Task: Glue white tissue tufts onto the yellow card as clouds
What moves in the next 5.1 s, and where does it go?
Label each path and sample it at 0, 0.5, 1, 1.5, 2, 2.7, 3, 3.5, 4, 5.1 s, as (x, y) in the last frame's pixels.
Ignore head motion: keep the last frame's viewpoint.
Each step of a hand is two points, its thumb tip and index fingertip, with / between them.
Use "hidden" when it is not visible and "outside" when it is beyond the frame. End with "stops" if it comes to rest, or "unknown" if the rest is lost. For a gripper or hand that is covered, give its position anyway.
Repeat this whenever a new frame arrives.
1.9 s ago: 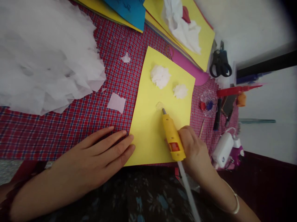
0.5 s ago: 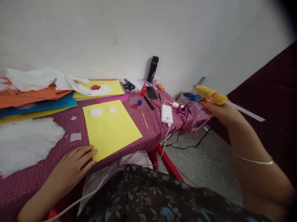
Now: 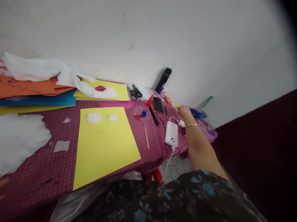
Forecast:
yellow hot glue gun: (178, 107) (174, 113) stops
thin wooden stick: (147, 136) (147, 136) (147, 136) (147, 136) (147, 136) (146, 133) (146, 130) (132, 113) (125, 116) (119, 124)
right hand: (177, 112)/(179, 110) (172, 108)/(175, 106) (132, 150)/(126, 147) (123, 197)/(115, 193) (121, 194)/(118, 191) (148, 138)/(151, 139) (146, 134)/(147, 130) (128, 117)/(132, 114) (126, 116)/(126, 118) (120, 120)/(118, 122)

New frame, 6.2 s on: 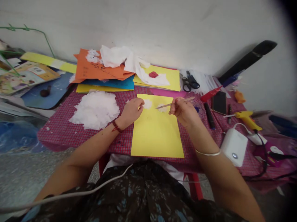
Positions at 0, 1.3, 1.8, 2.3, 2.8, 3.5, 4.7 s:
thin wooden stick: (175, 103) (171, 108) (173, 106) (183, 104) (181, 104) (171, 109) (171, 105)
small white tissue piece: (144, 105) (143, 104) (145, 112) (145, 110) (145, 110) (144, 110) (151, 114)
left hand: (140, 107)/(143, 107) (140, 104)/(141, 105) (142, 112)/(143, 113) (142, 112)/(143, 113) (141, 112)/(142, 114) (140, 111)/(141, 113) (147, 114)/(148, 116)
right hand: (176, 98)/(174, 104) (174, 103)/(172, 108) (176, 102)/(173, 106) (187, 96)/(184, 103) (184, 97)/(180, 104) (173, 102)/(170, 108) (169, 104)/(168, 106)

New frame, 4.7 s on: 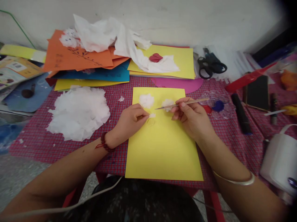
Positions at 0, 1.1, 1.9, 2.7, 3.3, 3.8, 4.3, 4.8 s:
thin wooden stick: (182, 104) (173, 104) (176, 103) (179, 101) (175, 105) (171, 106) (173, 105) (180, 103)
left hand: (146, 115)/(148, 119) (148, 117)/(151, 119) (148, 117)/(148, 121) (148, 116)/(148, 119) (145, 117)/(147, 119) (147, 116)/(153, 115) (147, 116)/(150, 118) (146, 117)/(147, 119)
right hand: (179, 102)/(178, 104) (166, 102)/(167, 107) (170, 100)/(172, 106) (172, 99)/(172, 105) (166, 103)/(168, 109) (163, 105)/(165, 109) (168, 102)/(168, 108) (174, 100)/(173, 105)

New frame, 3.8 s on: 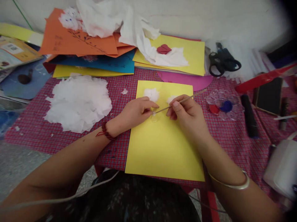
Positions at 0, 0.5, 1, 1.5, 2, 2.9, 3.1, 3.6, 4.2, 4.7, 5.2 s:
thin wooden stick: (179, 102) (181, 101) (189, 99) (193, 101) (193, 106) (191, 109) (191, 108) (190, 108) (198, 105) (196, 102) (205, 100)
small white tissue piece: hidden hidden hidden hidden hidden hidden (96, 107) (114, 102) (158, 97) (160, 112) (160, 99)
left hand: (151, 111)/(157, 111) (150, 111)/(154, 114) (150, 112)/(150, 115) (144, 112)/(143, 113) (141, 108)/(148, 111) (104, 119)/(107, 115) (95, 106)/(94, 109) (107, 102)/(107, 103) (152, 96)/(155, 98) (157, 110)/(157, 114) (156, 99)/(157, 102)
right hand: (171, 100)/(172, 105) (176, 98)/(175, 104) (183, 96)/(181, 101) (189, 96)/(185, 100) (190, 99)/(184, 104) (185, 103)/(180, 107) (184, 103)/(179, 107) (185, 103)/(179, 107) (196, 95)/(186, 102) (187, 99)/(184, 100) (197, 96)/(191, 100)

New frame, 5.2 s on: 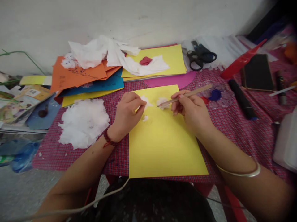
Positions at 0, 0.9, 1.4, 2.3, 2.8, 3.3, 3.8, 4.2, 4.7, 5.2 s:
thin wooden stick: (184, 96) (172, 101) (168, 103) (172, 102) (166, 104) (170, 102) (174, 102) (173, 101) (176, 103) (186, 97)
small white tissue piece: (148, 104) (151, 117) (150, 118) (151, 118) (147, 118) (147, 117) (147, 117) (147, 117) (147, 117) hidden
small white tissue piece: hidden hidden hidden hidden hidden hidden hidden (94, 126) (129, 130) (156, 119)
left hand: (143, 105)/(145, 108) (146, 115)/(148, 118) (146, 116)/(150, 119) (145, 117)/(146, 120) (143, 120)/(147, 119) (130, 105)/(133, 104) (87, 140)/(92, 134) (93, 123)/(92, 125) (128, 126)/(127, 127) (152, 116)/(154, 115)
right hand: (176, 94)/(172, 99) (165, 99)/(163, 105) (161, 102)/(160, 107) (165, 100)/(164, 106) (160, 103)/(159, 108) (166, 99)/(163, 104) (168, 104)/(165, 104) (168, 103)/(166, 104) (169, 100)/(167, 104) (175, 94)/(175, 101)

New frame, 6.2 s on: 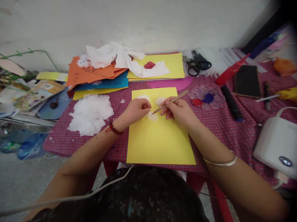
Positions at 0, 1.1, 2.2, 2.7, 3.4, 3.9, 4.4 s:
small white tissue piece: (153, 115) (152, 115) (147, 113) stops
left hand: (148, 110)/(150, 111) (148, 111)/(148, 112) (144, 115)/(150, 114) (146, 112)/(147, 114) (146, 111)/(148, 113) (142, 110)/(151, 114) (113, 90)/(118, 82)
right hand: (163, 102)/(163, 105) (165, 101)/(164, 104) (158, 103)/(158, 107) (163, 101)/(161, 104) (161, 100)/(161, 105) (161, 99)/(161, 104) (168, 98)/(166, 102)

